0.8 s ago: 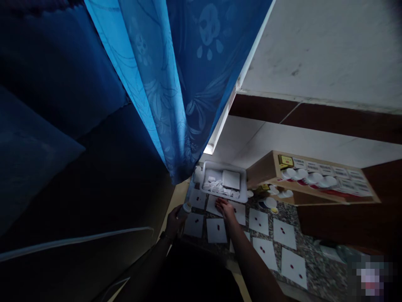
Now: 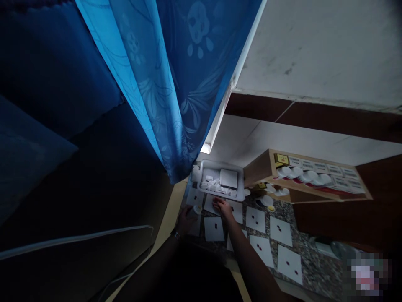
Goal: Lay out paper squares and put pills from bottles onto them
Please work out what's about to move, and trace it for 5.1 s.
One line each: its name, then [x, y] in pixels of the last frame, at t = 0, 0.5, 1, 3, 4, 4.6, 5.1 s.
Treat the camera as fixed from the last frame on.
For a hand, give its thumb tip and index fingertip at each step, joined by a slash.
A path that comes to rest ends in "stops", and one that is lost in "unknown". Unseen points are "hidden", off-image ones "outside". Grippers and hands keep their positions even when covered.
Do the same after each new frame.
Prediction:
small white pill bottle: [196, 211] [198, 212] [198, 212] [202, 216] [208, 220] [209, 221] [211, 222]
left hand: [197, 218]/[194, 207] [199, 219]/[197, 209] [199, 220]/[197, 209] [203, 223]/[200, 213] [210, 228]/[206, 217] [211, 228]/[207, 218] [214, 229]/[210, 218]
right hand: [216, 203]/[215, 199] [216, 204]/[215, 199] [216, 204]/[215, 199] [241, 209]/[241, 204] unknown

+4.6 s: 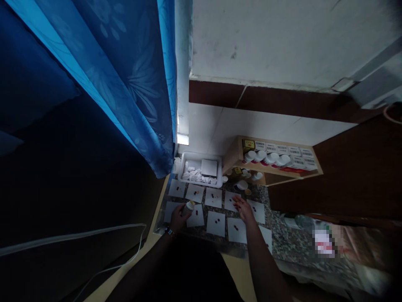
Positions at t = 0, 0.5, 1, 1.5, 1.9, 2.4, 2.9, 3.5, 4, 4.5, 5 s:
small white pill bottle: [188, 208] [190, 209] [196, 212] [198, 215] [196, 216] [190, 213] [180, 211] [177, 210] [169, 206] [171, 209] [171, 213]
left hand: [190, 214]/[187, 205] [192, 214]/[189, 205] [197, 218]/[195, 208] [203, 220]/[200, 210] [202, 222]/[201, 210] [191, 219]/[189, 209] [182, 217]/[178, 208] [178, 216]/[174, 207] [171, 212]/[167, 204] [173, 215]/[168, 207] [173, 219]/[168, 210]
right hand: [235, 201]/[236, 197] [247, 203]/[249, 199] [237, 205]/[238, 202] [202, 212]/[195, 205] [200, 213]/[194, 206] [200, 194]/[200, 194] [197, 192]/[200, 193] [198, 193]/[198, 194] [180, 211]/[179, 212] [212, 200]/[211, 200] [213, 202]/[212, 201]

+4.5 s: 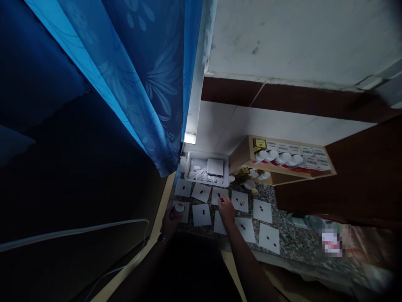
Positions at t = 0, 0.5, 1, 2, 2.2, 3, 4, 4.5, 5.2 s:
small white pill bottle: [178, 209] [179, 213] [179, 216] [174, 214] [174, 214] [180, 213] [182, 213] stops
left hand: [180, 214]/[175, 207] [181, 218]/[176, 210] [181, 221]/[177, 212] [177, 219]/[171, 212] [177, 220]/[172, 212] [182, 218]/[177, 210] [185, 219]/[179, 211] stops
right hand: [219, 200]/[218, 199] [220, 201]/[219, 201] [219, 200]/[220, 201] [187, 214]/[186, 214] [186, 214]/[185, 214] [226, 198]/[225, 198] [202, 216]/[200, 216] [248, 205]/[246, 203] [237, 204]/[235, 205]

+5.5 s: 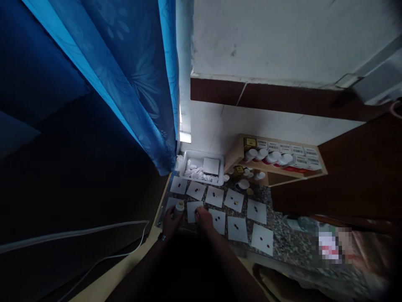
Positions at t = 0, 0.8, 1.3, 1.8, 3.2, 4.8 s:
right hand: [197, 214]/[196, 214] [242, 205]/[241, 204] [237, 202]/[235, 201] [236, 201]/[235, 203] [235, 209]/[235, 212] [234, 202]/[233, 202]

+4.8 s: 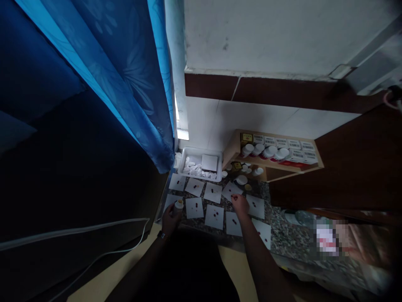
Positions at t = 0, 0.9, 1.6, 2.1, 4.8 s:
small white pill bottle: [178, 206] [186, 206] [213, 221] [219, 219] [207, 213]
left hand: [180, 212]/[175, 204] [188, 213]/[184, 204] [208, 226]/[214, 217] [214, 222]/[221, 216] [207, 220]/[207, 209]
right hand: [233, 198]/[232, 198] [237, 219]/[237, 222] [222, 206]/[211, 209] [227, 205]/[219, 210] [236, 219]/[235, 219]

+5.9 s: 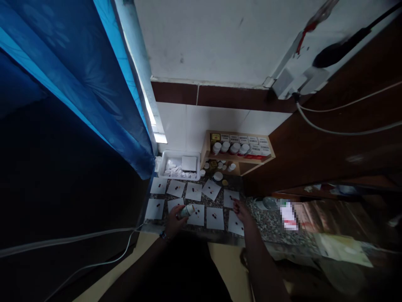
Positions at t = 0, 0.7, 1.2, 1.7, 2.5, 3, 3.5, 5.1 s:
small white pill bottle: [187, 211] [183, 212] [183, 212] [182, 212] [184, 211] [189, 208] [203, 208] [202, 207]
left hand: [186, 217]/[185, 207] [183, 217]/[182, 207] [183, 218]/[182, 208] [183, 217]/[181, 207] [185, 216]/[183, 207] [189, 215]/[189, 203] [202, 215]/[205, 203] [200, 214]/[202, 202]

